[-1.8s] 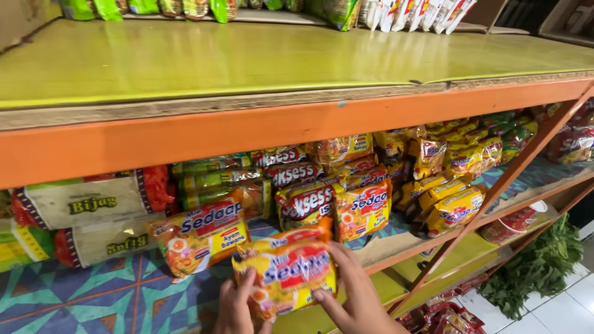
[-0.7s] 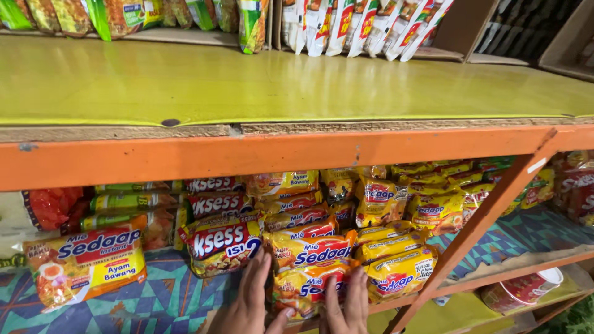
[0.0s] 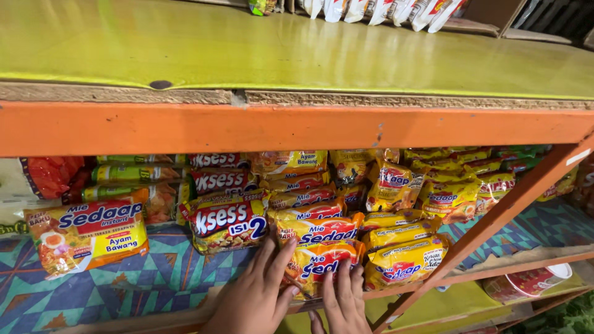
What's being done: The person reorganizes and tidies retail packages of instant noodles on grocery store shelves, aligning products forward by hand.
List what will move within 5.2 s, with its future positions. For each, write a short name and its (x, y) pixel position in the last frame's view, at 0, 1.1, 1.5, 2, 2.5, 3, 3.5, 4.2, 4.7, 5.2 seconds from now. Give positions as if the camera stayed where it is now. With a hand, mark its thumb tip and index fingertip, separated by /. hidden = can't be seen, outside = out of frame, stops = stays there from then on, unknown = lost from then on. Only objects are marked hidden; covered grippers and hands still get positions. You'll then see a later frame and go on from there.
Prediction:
orange-yellow Sedaap noodle pack: (320, 269) (330, 261) (329, 269) stops
orange-yellow Sedaap noodle pack: (90, 234) (90, 234) (101, 227) (89, 241) (297, 191) (302, 186) (322, 173) stops
yellow Korean cheese noodle pack: (394, 186) (394, 186) (394, 186) (394, 186) (394, 186) (394, 186) (396, 190) (395, 185) (420, 187) (402, 193)
left hand: (297, 293)/(288, 240) (188, 259)/(157, 224) (92, 256)/(12, 226) (76, 287)/(45, 247) (274, 226)/(272, 174) (288, 202)/(279, 173) (342, 276)/(347, 216) (379, 261)/(385, 222) (392, 179)/(396, 172) (361, 163)/(374, 150)
right hand: (312, 313)/(330, 277) (300, 311)/(304, 279) (152, 325)/(135, 260) (156, 299)/(160, 235) (323, 247)/(341, 194) (311, 222)/(336, 178) (380, 140)/(388, 127) (401, 147)/(400, 136) (449, 181)/(472, 132) (421, 215)/(410, 174)

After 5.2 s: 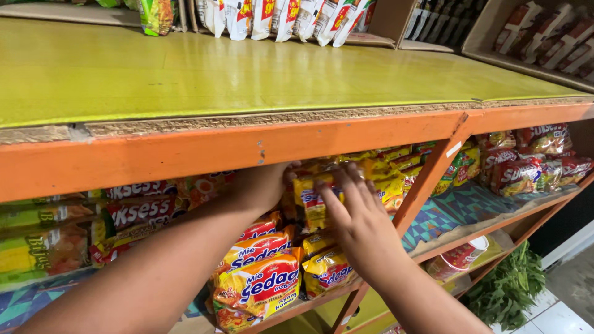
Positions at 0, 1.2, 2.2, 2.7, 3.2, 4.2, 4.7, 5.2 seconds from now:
yellow Korean cheese noodle pack: (318, 199) (317, 193) (317, 193) (317, 193) (317, 193) (329, 190) (320, 187) (325, 187)
yellow Korean cheese noodle pack: (328, 271) (328, 271) (328, 271) (339, 249) (346, 253) (342, 257) (344, 250) (337, 251)
left hand: (286, 172)/(297, 158) (297, 314)/(311, 255) (287, 325)/(303, 271) (282, 318)/(299, 269) (286, 314)/(305, 266) (306, 227)/(327, 197) (305, 293)/(324, 239) (313, 200)/(301, 153)
right hand: (340, 216)/(323, 180) (302, 303)/(332, 256) (305, 302)/(337, 262) (318, 270)/(334, 235) (321, 275)/(352, 250) (335, 283)/(328, 243) stops

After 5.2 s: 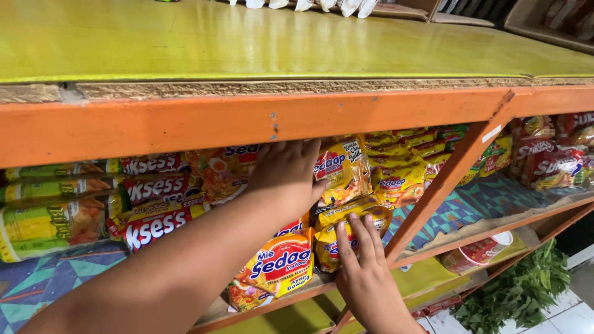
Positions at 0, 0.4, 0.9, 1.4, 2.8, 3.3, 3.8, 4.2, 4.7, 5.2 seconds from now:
yellow Korean cheese noodle pack: (341, 171) (349, 173) (329, 156) (316, 165) (315, 154) stops
left hand: (327, 184)/(317, 134) (337, 186)/(334, 149) (303, 112)/(294, 79) (278, 78)/(265, 47) (271, 308)/(289, 264) (259, 303)/(275, 267) (260, 314)/(277, 272) (263, 326)/(281, 280) outside/(272, 287) outside/(283, 286)
right hand: (346, 266)/(342, 225) (346, 268)/(340, 225) (344, 266)/(337, 225) (342, 263)/(339, 228) (321, 288)/(337, 249) (316, 295)/(333, 256) (314, 295)/(331, 254) (314, 296)/(334, 254) (309, 299)/(328, 257) (309, 290)/(332, 248)

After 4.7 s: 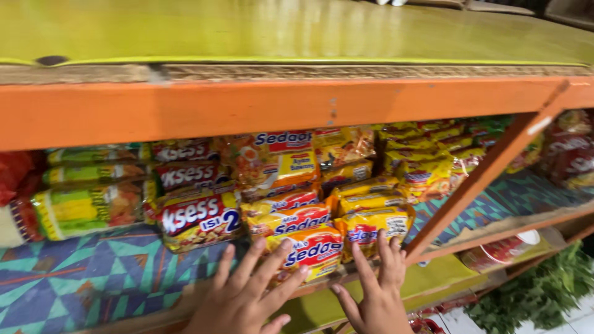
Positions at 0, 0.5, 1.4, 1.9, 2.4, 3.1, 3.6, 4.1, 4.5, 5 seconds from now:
orange-yellow Sedaap noodle pack: (302, 255) (302, 255) (295, 226) (281, 178) stops
yellow Korean cheese noodle pack: (376, 230) (378, 228) (376, 225) (371, 226) (375, 231) (381, 223) (374, 204) (364, 178) (361, 172) (355, 158)
left hand: (286, 322)/(302, 274) (307, 321)/(315, 273) (270, 250)/(242, 224) (258, 177)/(246, 145) (307, 264)/(318, 209) (346, 271)/(359, 218) (347, 296)/(358, 246) (351, 294)/(356, 240) (345, 278)/(349, 231) (345, 280)/(346, 232)
right hand: (334, 288)/(356, 247) (335, 279)/(359, 239) (328, 276)/(362, 232) (314, 273)/(322, 238) (335, 272)/(352, 237) (368, 254)/(383, 220) (363, 256)/(368, 196) (376, 209)/(356, 179) (361, 210)/(363, 190) (357, 199)/(351, 182)

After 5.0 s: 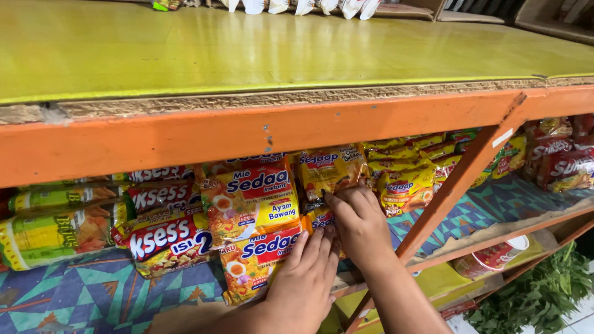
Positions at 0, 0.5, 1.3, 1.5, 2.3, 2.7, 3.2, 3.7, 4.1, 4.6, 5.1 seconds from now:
left hand: (330, 297)/(329, 247) (329, 303)/(329, 252) (310, 298)/(312, 262) (294, 301)/(298, 265) outside outside unknown
right hand: (336, 213)/(329, 196) (336, 216)/(333, 199) (319, 283)/(342, 235) (310, 293)/(328, 247) outside outside unknown

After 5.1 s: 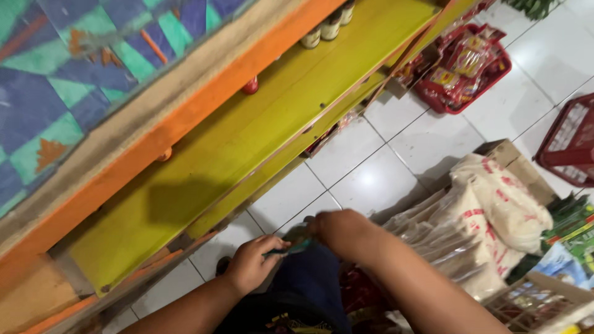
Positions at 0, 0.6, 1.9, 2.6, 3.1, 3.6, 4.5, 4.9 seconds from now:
green Bango soy sauce pouch: (297, 238) (218, 239) (220, 204) (220, 204) (220, 204) hidden hidden hidden
green Bango soy sauce pouch: outside outside outside outside outside (207, 253) (216, 224) (220, 210)
left hand: (282, 255)/(284, 246) (212, 246)/(209, 243) outside/(301, 296) outside/(364, 327) outside/(289, 297) (237, 252)/(243, 234) (194, 216)/(201, 210) (263, 303)/(267, 283)
right hand: (326, 242)/(318, 236) (230, 244)/(241, 217) outside outside outside (197, 285)/(190, 275) (181, 224)/(182, 212) (245, 302)/(267, 280)

